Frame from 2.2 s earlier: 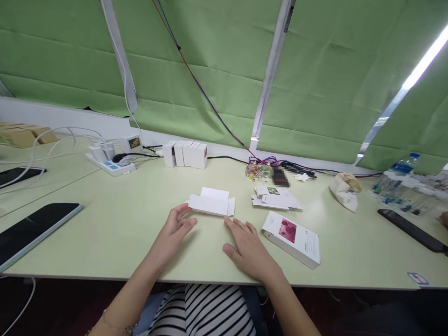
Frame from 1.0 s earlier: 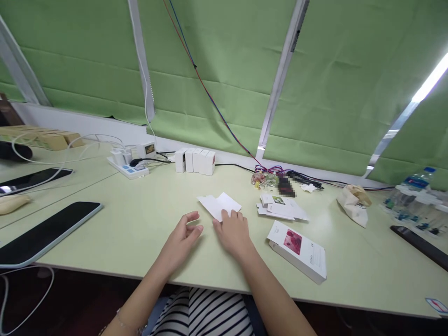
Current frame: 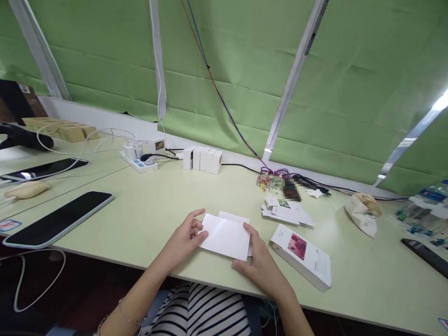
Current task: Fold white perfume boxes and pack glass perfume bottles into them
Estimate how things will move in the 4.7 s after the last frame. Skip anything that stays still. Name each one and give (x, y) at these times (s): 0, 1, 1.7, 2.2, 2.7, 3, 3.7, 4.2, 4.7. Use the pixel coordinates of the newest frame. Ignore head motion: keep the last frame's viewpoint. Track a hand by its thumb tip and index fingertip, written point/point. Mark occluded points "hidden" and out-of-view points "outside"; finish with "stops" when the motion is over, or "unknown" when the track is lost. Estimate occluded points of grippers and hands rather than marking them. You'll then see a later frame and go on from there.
white cardboard box liner: (226, 236) (223, 235) (223, 240) (226, 244) (225, 249) (222, 239) (203, 242) (199, 241) (217, 223)
white perfume box with pink picture: (302, 256) (302, 256) (302, 256) (302, 256) (302, 256) (302, 256) (302, 256) (261, 237) (246, 257)
left hand: (209, 230)/(206, 213) (205, 222)/(200, 206) (210, 237)/(213, 227) (211, 270)/(220, 232) (210, 268)/(217, 224) (207, 246)/(194, 201) (210, 268)/(204, 212) (204, 274)/(214, 220) (223, 253)/(239, 222)
right hand: (238, 261)/(245, 225) (246, 245)/(242, 240) (240, 255)/(242, 255) (237, 254)/(242, 227) (234, 276)/(240, 227) (234, 263)/(245, 224) (236, 274)/(241, 228) (251, 264)/(259, 218) (232, 293)/(236, 229)

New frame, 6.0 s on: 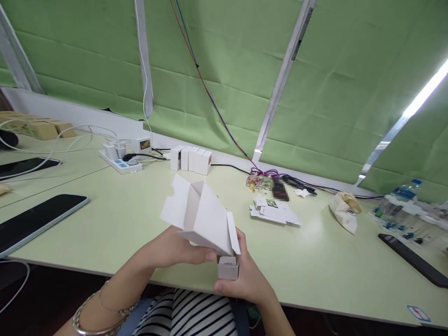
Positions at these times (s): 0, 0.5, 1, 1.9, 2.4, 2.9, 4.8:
white cardboard box liner: (204, 219) (209, 224) (222, 226) (233, 219) (229, 211) (230, 217) (223, 207)
white perfume box with pink picture: (230, 257) (230, 257) (233, 264) (230, 269) (230, 267) (231, 265) (227, 255)
left hand: (214, 255)/(225, 241) (202, 246)/(218, 187) (231, 272)/(226, 192) (250, 247)/(226, 190) (249, 226)/(234, 195) (248, 244)/(248, 222) (235, 200)/(223, 191)
right hand: (213, 293)/(227, 227) (213, 292)/(226, 227) (211, 289)/(226, 225) (210, 283)/(227, 222) unknown

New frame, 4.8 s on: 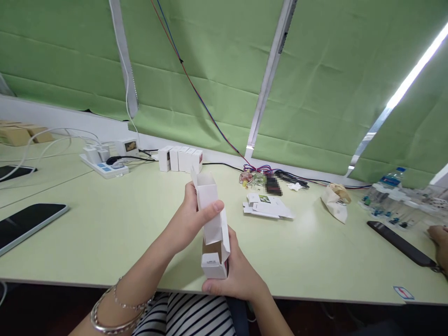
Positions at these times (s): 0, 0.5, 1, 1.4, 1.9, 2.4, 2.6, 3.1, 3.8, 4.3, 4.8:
white cardboard box liner: (210, 207) (210, 221) (207, 233) (209, 229) (210, 224) (218, 225) (219, 226) (210, 224) (219, 240) (224, 240) (226, 227)
white perfume box with pink picture: (216, 257) (217, 257) (218, 258) (220, 255) (221, 251) (225, 250) (226, 251) (220, 249) (225, 250) (230, 247) (231, 233)
left hand: (221, 199)/(211, 190) (231, 238)/(216, 204) (222, 249)/(220, 214) (204, 245)/(208, 251) (219, 243)/(228, 246) (221, 243)/(230, 245) (221, 243)/(230, 246) (219, 264)/(225, 259) (228, 254)/(237, 228) (231, 257)/(240, 230) (233, 239)/(236, 217)

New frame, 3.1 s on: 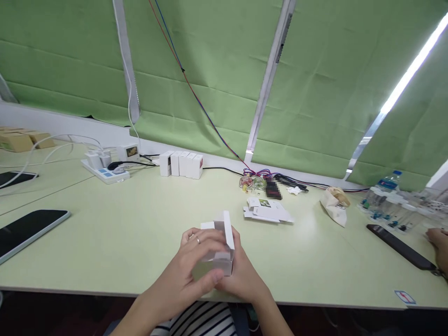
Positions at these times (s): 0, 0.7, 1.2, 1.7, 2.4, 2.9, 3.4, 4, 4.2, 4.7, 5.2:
white cardboard box liner: (213, 229) (221, 244) (226, 244) (228, 232) hidden hidden hidden hidden hidden hidden hidden
white perfume box with pink picture: (222, 254) (227, 254) (232, 252) (232, 237) (206, 192) (183, 184) stops
round pinkish glass perfume bottle: (246, 182) (246, 182) (246, 182) (246, 182) (246, 182) (246, 182) (244, 182) (212, 211) stops
small gold spray nozzle: hidden hidden hidden hidden hidden hidden hidden (235, 188) (235, 188) (245, 191) (216, 197)
left hand: (222, 268)/(228, 264) (231, 259)/(238, 233) (233, 261)/(242, 234) (235, 243)/(238, 222) (206, 202)/(207, 197) (183, 192)/(179, 184) (174, 180)/(155, 165) (205, 210)/(209, 205) (204, 211)/(209, 209) (205, 212)/(211, 209) (206, 214)/(212, 210)
right hand: (206, 283)/(220, 224) (207, 284)/(205, 250) (210, 280)/(206, 254) (216, 255)/(227, 226) (231, 246)/(237, 225) (254, 181)/(254, 177) (243, 176)/(246, 173) (214, 214)/(213, 207) (222, 203)/(221, 197) (244, 193)/(246, 190) (221, 198)/(222, 201)

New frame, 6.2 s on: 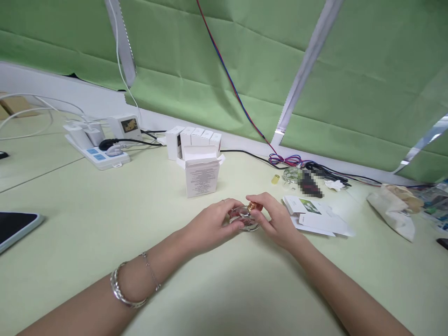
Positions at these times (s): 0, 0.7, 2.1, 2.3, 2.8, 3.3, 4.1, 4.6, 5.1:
gold perfume cap: (275, 179) (275, 179) (275, 179) (275, 179) (275, 179) (275, 179) (275, 179) (271, 177) (253, 209)
right hand: (253, 211)/(245, 201) (253, 216)/(251, 202) (262, 209)/(257, 212) (261, 209)/(258, 211) (256, 210)/(256, 204) (258, 211)/(256, 214) (260, 211)/(257, 204) (264, 176)/(266, 172) (259, 209)/(246, 205)

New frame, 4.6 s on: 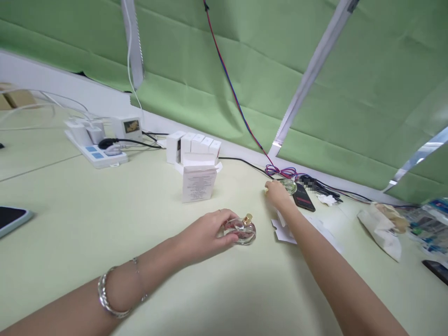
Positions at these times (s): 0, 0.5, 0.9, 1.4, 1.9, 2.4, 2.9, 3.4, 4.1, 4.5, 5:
white cardboard box liner: hidden hidden hidden hidden hidden (249, 227) (250, 219) (253, 218) (250, 216) (252, 220) hidden
white perfume box with pink picture: (199, 181) (199, 181) (199, 181) (235, 213) (246, 230) (243, 237) (247, 232) stops
round pinkish glass perfume bottle: (242, 231) (238, 235) (238, 233) (284, 203) (248, 222) hidden hidden hidden hidden hidden hidden
gold perfume cap: (267, 188) (244, 220) (246, 224) (317, 223) (269, 220) (260, 220) (253, 220) (257, 217) hidden hidden hidden
left hand: (234, 235)/(240, 228) (233, 239)/(239, 229) (214, 204)/(203, 186) (220, 222)/(223, 208) (233, 246)/(244, 227) (236, 242)/(239, 221) (232, 231)/(227, 202) (228, 219)/(235, 213) (228, 219)/(230, 202) (230, 221)/(236, 205) (229, 219)/(235, 207)
right hand: (260, 186)/(261, 183) (251, 220)/(239, 215) (240, 241)/(243, 211) (277, 220)/(308, 221) (266, 228)/(262, 210) (253, 240)/(245, 220) (273, 226)/(278, 208) (271, 224)/(281, 218) (258, 228)/(259, 222) (290, 222)/(276, 226) (272, 226)/(268, 225)

